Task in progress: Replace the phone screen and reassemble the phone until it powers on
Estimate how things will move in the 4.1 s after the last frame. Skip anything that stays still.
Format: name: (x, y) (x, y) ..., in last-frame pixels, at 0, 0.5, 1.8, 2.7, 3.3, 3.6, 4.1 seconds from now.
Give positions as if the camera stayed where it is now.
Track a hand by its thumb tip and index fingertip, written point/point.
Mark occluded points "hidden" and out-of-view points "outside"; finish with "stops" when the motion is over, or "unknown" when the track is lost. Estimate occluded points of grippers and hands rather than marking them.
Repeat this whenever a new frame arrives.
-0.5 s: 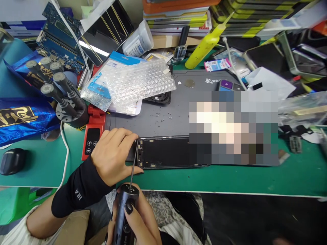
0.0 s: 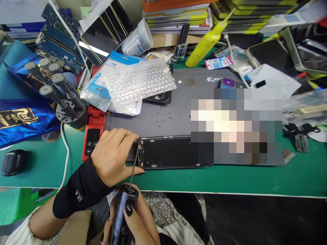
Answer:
dark grey electric screwdriver: hidden hidden (208, 196) (214, 203) (214, 205) (209, 203) (210, 203)
black opened phone frame: (175, 152) (175, 153) (180, 158) stops
left hand: (142, 169)/(136, 138) (143, 171)/(136, 139) (137, 137)/(130, 141) (138, 134)/(138, 142) (134, 144)/(130, 145) (130, 140)/(129, 142) (132, 137)/(127, 142)

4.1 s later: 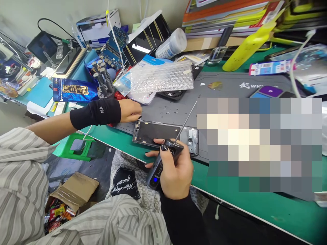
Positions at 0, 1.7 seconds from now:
left hand: (138, 117)/(134, 120) (128, 114)/(123, 118)

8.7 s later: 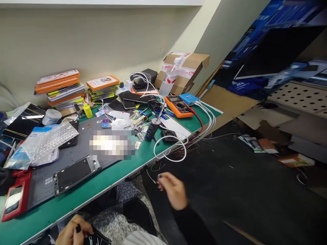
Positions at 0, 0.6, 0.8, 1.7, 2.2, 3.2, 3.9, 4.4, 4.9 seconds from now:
white desk drawer: hidden (155, 202) (124, 192) stops
white cleaning wipe: hidden hidden hidden hidden (152, 154) (107, 178) stops
yellow squeeze bottle: (88, 110) (88, 110) (88, 110) (88, 110) (88, 110) (83, 111) (130, 174) (134, 174) (123, 146)
right hand: (159, 173)/(159, 176) (161, 224)/(159, 218) (185, 235)/outside (150, 179)/(147, 178) (138, 163)/(139, 161) (80, 113)/(84, 109) (129, 174)/(124, 169) (134, 177)/(125, 174) (115, 144)/(115, 140)

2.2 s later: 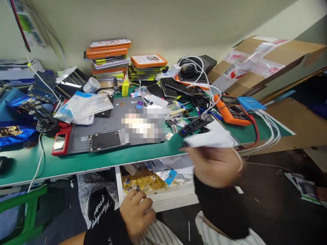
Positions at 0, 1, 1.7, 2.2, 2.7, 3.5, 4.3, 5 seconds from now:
white cleaning wipe: (211, 138) (137, 150) (137, 150) (137, 150) (137, 150) (135, 150) (112, 134) (109, 134)
yellow squeeze bottle: (125, 87) (123, 81) (162, 153) (171, 154) (159, 126) (129, 93) stops
left hand: (155, 209)/(152, 211) (100, 161)/(99, 162) (94, 160)/(90, 159) (93, 159)/(88, 157) (82, 155)/(74, 149) (94, 154)/(88, 146) (110, 155)/(110, 149) (116, 159)/(113, 148)
right hand: (181, 145)/(183, 143) (120, 82)/(124, 79) (161, 153)/(156, 147) (168, 156)/(159, 151) (150, 122)/(150, 118) (140, 146)/(139, 144) (120, 133)/(117, 136) (116, 131)/(115, 136)

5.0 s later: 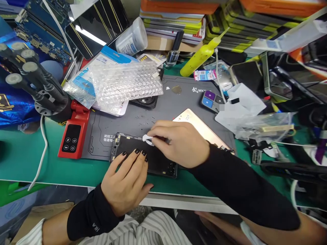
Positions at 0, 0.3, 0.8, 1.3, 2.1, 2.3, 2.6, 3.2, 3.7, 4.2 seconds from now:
white cleaning wipe: (148, 140) (149, 139) (147, 139) (155, 139) (121, 137) (116, 136) (120, 137) (127, 140) (143, 141) (142, 142)
right hand: (161, 136)/(156, 142) (163, 137)/(161, 146) (155, 137)/(152, 143) (153, 137)/(150, 144) (127, 131)/(123, 137) (124, 132)/(120, 137) (125, 132)/(123, 138) (138, 135)/(134, 141) (142, 136)/(140, 140) (148, 137)/(145, 140)

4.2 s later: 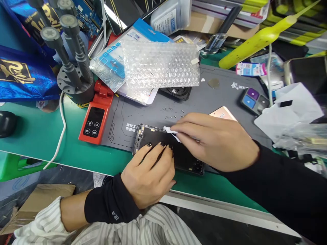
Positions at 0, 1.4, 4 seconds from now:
black opened phone frame: (169, 150) (130, 168) hidden
white cleaning wipe: (172, 133) (147, 127) hidden
left hand: (175, 175)/(173, 158) (126, 203)/(127, 182) unknown
right hand: (177, 129)/(170, 132) (157, 124)/(150, 129) unknown

